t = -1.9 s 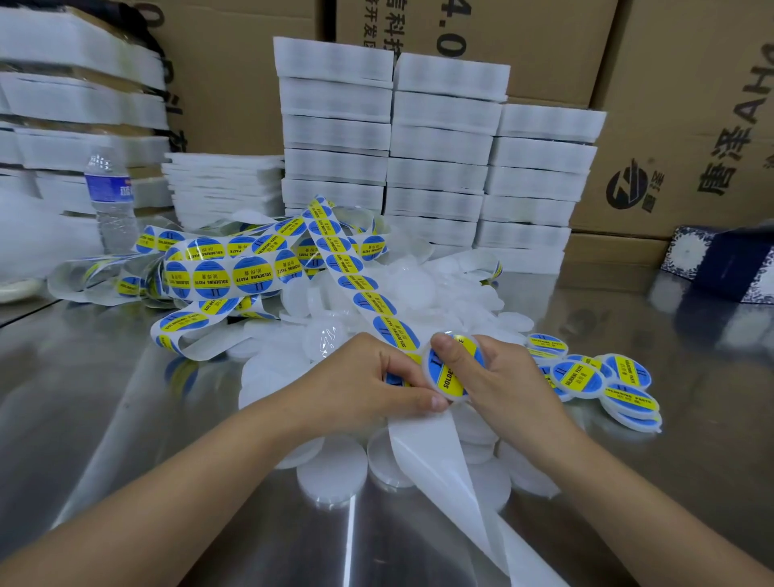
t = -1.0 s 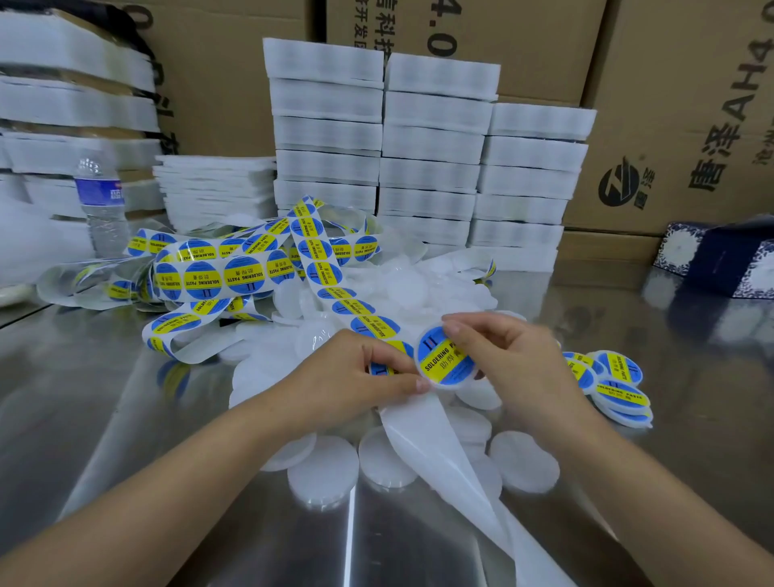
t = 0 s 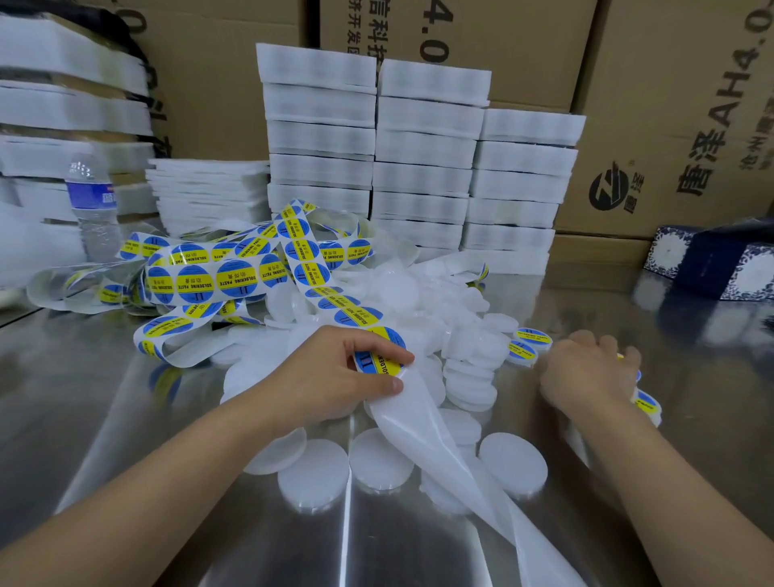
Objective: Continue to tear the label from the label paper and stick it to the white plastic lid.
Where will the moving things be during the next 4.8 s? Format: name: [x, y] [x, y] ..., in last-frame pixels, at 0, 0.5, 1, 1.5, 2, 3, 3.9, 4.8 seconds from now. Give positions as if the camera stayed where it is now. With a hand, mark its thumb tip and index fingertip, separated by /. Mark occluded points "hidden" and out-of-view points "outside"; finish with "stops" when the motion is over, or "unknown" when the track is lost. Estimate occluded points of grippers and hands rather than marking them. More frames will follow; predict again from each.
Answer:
long strip of blue and yellow labels: [376, 341] [375, 341] [388, 334] [379, 336] [329, 327] [409, 366] [392, 359] [368, 349]
white plastic lid with label: [557, 404] [601, 444] stops
round blue and yellow label: [380, 358] [378, 358] [388, 385] [389, 383] [368, 457] [474, 303] [496, 292] [425, 266]
white plastic lid: hidden hidden hidden hidden hidden [468, 365] [472, 361] [408, 348]
round blue and yellow label: hidden hidden [388, 328] [361, 338] [338, 348] [450, 525] [423, 551] [388, 481]
round blue and yellow label: hidden hidden hidden hidden hidden [433, 442] [417, 479] [381, 412]
left hand: [405, 382]/[418, 359] [406, 376]/[421, 359] [403, 399]/[400, 404] [430, 418]/[435, 360] [331, 331]/[355, 313] [450, 498]/[484, 427] [438, 453]/[462, 439] [407, 367]/[417, 381]
right hand: [562, 365]/[559, 351] [475, 328]/[454, 320] [415, 358]/[401, 341] [413, 366]/[411, 363] [391, 455]/[394, 455] [444, 384]/[458, 313] [447, 364]/[488, 300] [427, 354]/[433, 295]

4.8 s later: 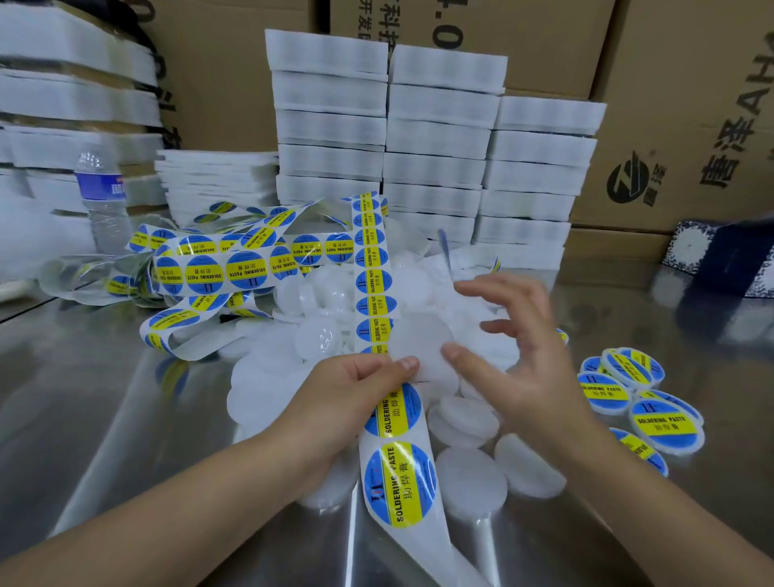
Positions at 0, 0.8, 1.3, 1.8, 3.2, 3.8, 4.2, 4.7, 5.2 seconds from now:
long strip of blue and yellow labels: [380, 345] [377, 344] [375, 343] [376, 344] [391, 355] [386, 353] [364, 347] stops
round blue and yellow label: [445, 257] [421, 345] [419, 348] [418, 347] [478, 347] [607, 395] [588, 404] stops
white plastic lid: [422, 344] [421, 349] [419, 350] [418, 349] [483, 344] [607, 395] [588, 405] stops
round blue and yellow label: [400, 483] [398, 480] [396, 479] [395, 479] [428, 508] [429, 486] [426, 447] [417, 448] [419, 442]
round blue and yellow label: [393, 410] [391, 409] [388, 408] [388, 406] [410, 430] [409, 412] [399, 398] [398, 393] [397, 388]
left hand: [421, 364]/[431, 379] [420, 364]/[432, 372] [414, 360]/[427, 375] [410, 357]/[428, 370] [439, 403]/[448, 399] [425, 421]/[442, 374] [419, 396]/[418, 360] [413, 391]/[412, 361] [403, 380]/[413, 346]
right hand: [443, 350]/[449, 288] [469, 306]/[448, 349] [475, 304]/[444, 353] [485, 299]/[453, 329] [472, 309]/[501, 352] [589, 359]/[601, 352] [418, 420]/[410, 394] [403, 431]/[394, 409] [410, 426]/[403, 413]

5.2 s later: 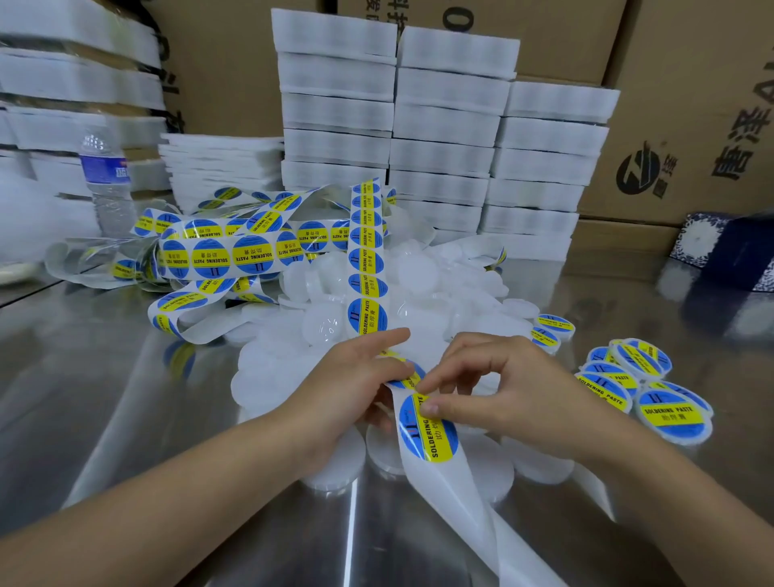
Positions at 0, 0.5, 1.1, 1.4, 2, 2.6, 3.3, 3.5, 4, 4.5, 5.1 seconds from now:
long strip of blue and yellow labels: [370, 329] [371, 332] [371, 332] [368, 330] [381, 331] stops
round blue and yellow label: [427, 427] [431, 421] [430, 422] [435, 424] [497, 295] [494, 265] [429, 269] [449, 296] [448, 342] [437, 351] [434, 354]
white plastic lid: [538, 454] [538, 454] [538, 454] [538, 454] [541, 450] [497, 397] [437, 360] stops
round blue and yellow label: [405, 374] [404, 375] [405, 377] [403, 378] [391, 395] [402, 411] [395, 402] stops
left hand: [410, 366]/[421, 332] [403, 363]/[417, 348] [404, 366]/[422, 346] [399, 377]/[421, 349] [410, 373]/[424, 363] [412, 389]/[437, 376] [420, 366]/[424, 379] [410, 360]/[418, 371] stops
right hand: [419, 411]/[413, 398] [419, 404]/[415, 390] [421, 401]/[422, 395] [433, 418]/[448, 407] [533, 476]/[484, 311] [491, 431]/[489, 271] [436, 366]/[440, 277] [460, 319]/[460, 300] [469, 327]/[458, 331] [462, 333]/[446, 335] [466, 329]/[447, 330]

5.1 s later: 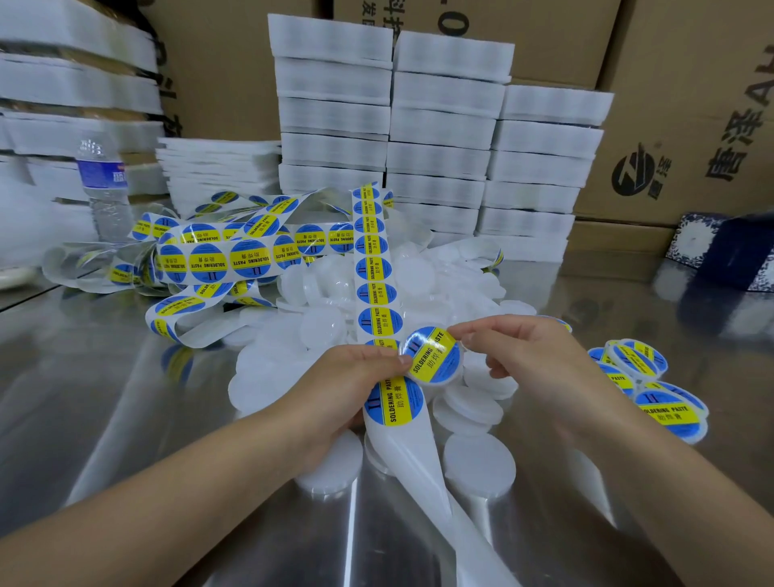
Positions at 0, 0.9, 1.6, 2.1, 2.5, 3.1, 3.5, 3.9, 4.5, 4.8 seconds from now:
long strip of blue and yellow labels: [382, 334] [395, 333] [398, 336] [407, 346] [418, 342] [406, 332] [404, 334] [408, 333] [387, 336] [405, 330]
round blue and yellow label: [431, 356] [447, 358] [453, 371] [540, 358] [590, 372] [580, 372] stops
white plastic lid: [431, 357] [447, 360] [453, 371] [540, 358] [590, 373] [580, 374] stops
round blue and yellow label: [393, 401] [405, 410] [412, 416] [416, 411] [434, 406] [424, 389] [424, 396] [430, 409] [389, 478] [445, 424]
left hand: [408, 361]/[418, 377] [423, 370]/[433, 381] [421, 359]/[438, 376] [416, 393]/[420, 317] [449, 426]/[433, 336] [450, 398]/[451, 366] [449, 403]/[453, 384] [449, 425]/[455, 376] [398, 338]/[408, 310] [426, 408]/[448, 415]
right hand: [463, 331]/[444, 332] [413, 388]/[425, 345] [438, 326]/[448, 363] [536, 311]/[567, 350] [588, 332]/[620, 357] [434, 362]/[427, 356] [425, 383]/[416, 370] [427, 384]/[429, 386] [387, 463]/[394, 466] [466, 394]/[462, 392]

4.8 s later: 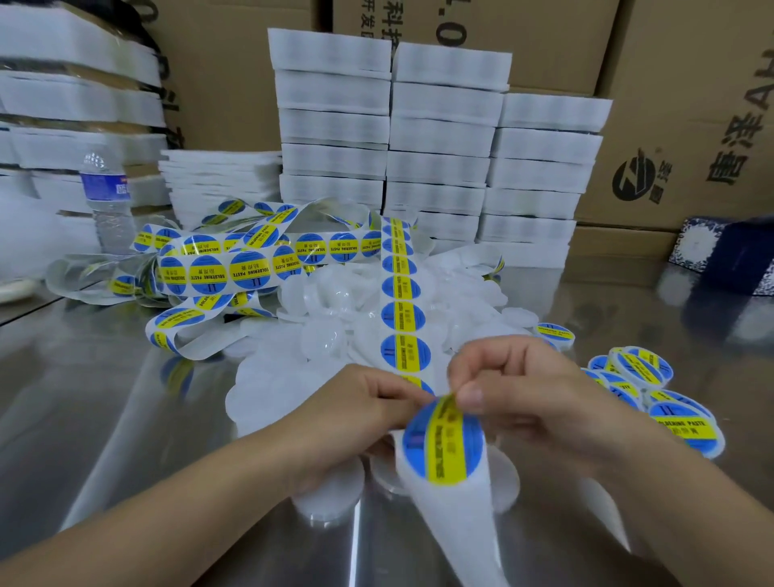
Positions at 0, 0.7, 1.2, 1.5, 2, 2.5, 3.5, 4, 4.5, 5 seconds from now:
long strip of blue and yellow labels: [405, 341] [371, 332] [368, 333] [357, 328] [372, 332] [380, 336] stops
round blue and yellow label: [444, 441] [522, 283] [509, 285] [513, 296] [477, 279] [473, 266] [429, 329] [423, 338] [420, 341] [421, 347]
white plastic lid: hidden [491, 383] [491, 383] [486, 380] [432, 375] [421, 348] [418, 340] [419, 342] stops
left hand: [427, 421]/[448, 428] [385, 372]/[421, 347] [379, 367]/[416, 351] [364, 357]/[398, 337] [409, 372]/[421, 343] [420, 350]/[417, 381] [413, 344]/[423, 363] [414, 342]/[420, 362] [414, 345]/[418, 363] [413, 349]/[417, 371]
right hand: [465, 409]/[462, 407] [545, 274]/[560, 287] [473, 352]/[491, 291] [456, 372]/[491, 293] [413, 393]/[463, 278] [442, 350]/[464, 270] [475, 333]/[443, 315] [464, 339]/[437, 324] [457, 343]/[431, 325] [453, 341]/[436, 326]

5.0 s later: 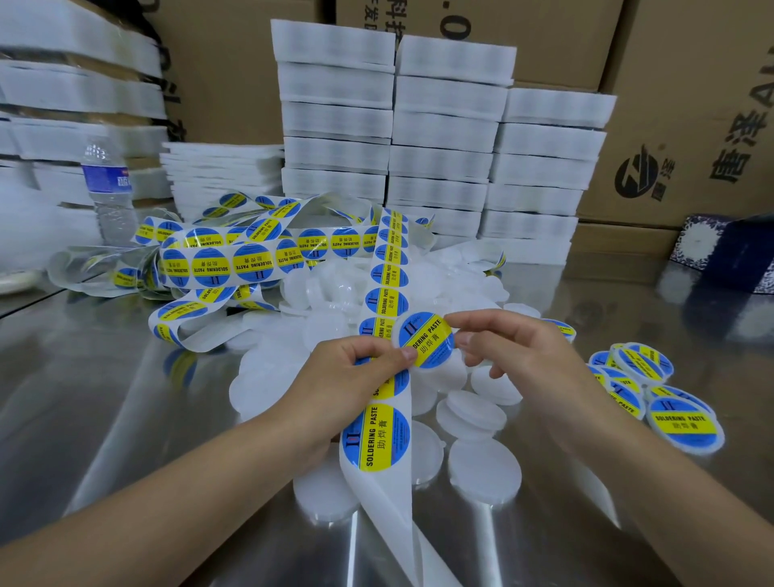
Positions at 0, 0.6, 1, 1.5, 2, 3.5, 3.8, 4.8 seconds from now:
long strip of blue and yellow labels: [381, 332] [382, 330] [393, 332] [405, 339] [413, 334] [384, 330] [374, 330] [376, 331]
round blue and yellow label: [426, 340] [423, 333] [436, 343] [455, 362] [461, 370] hidden [616, 377] [616, 377]
white plastic lid: [424, 340] [423, 334] [437, 344] [455, 362] [460, 370] hidden [616, 378] [616, 378]
left hand: [416, 342]/[421, 363] [410, 335]/[424, 350] [423, 346]/[435, 365] [436, 364]/[451, 395] [424, 347]/[450, 385] [408, 381]/[430, 354] [404, 376]/[423, 352] [397, 370]/[424, 360]
right hand: [457, 335]/[440, 319] [467, 327]/[446, 306] [453, 324]/[433, 340] [412, 394]/[422, 336] [438, 352]/[447, 362] [501, 310]/[497, 315] [416, 401]/[408, 370] [405, 421]/[399, 393]

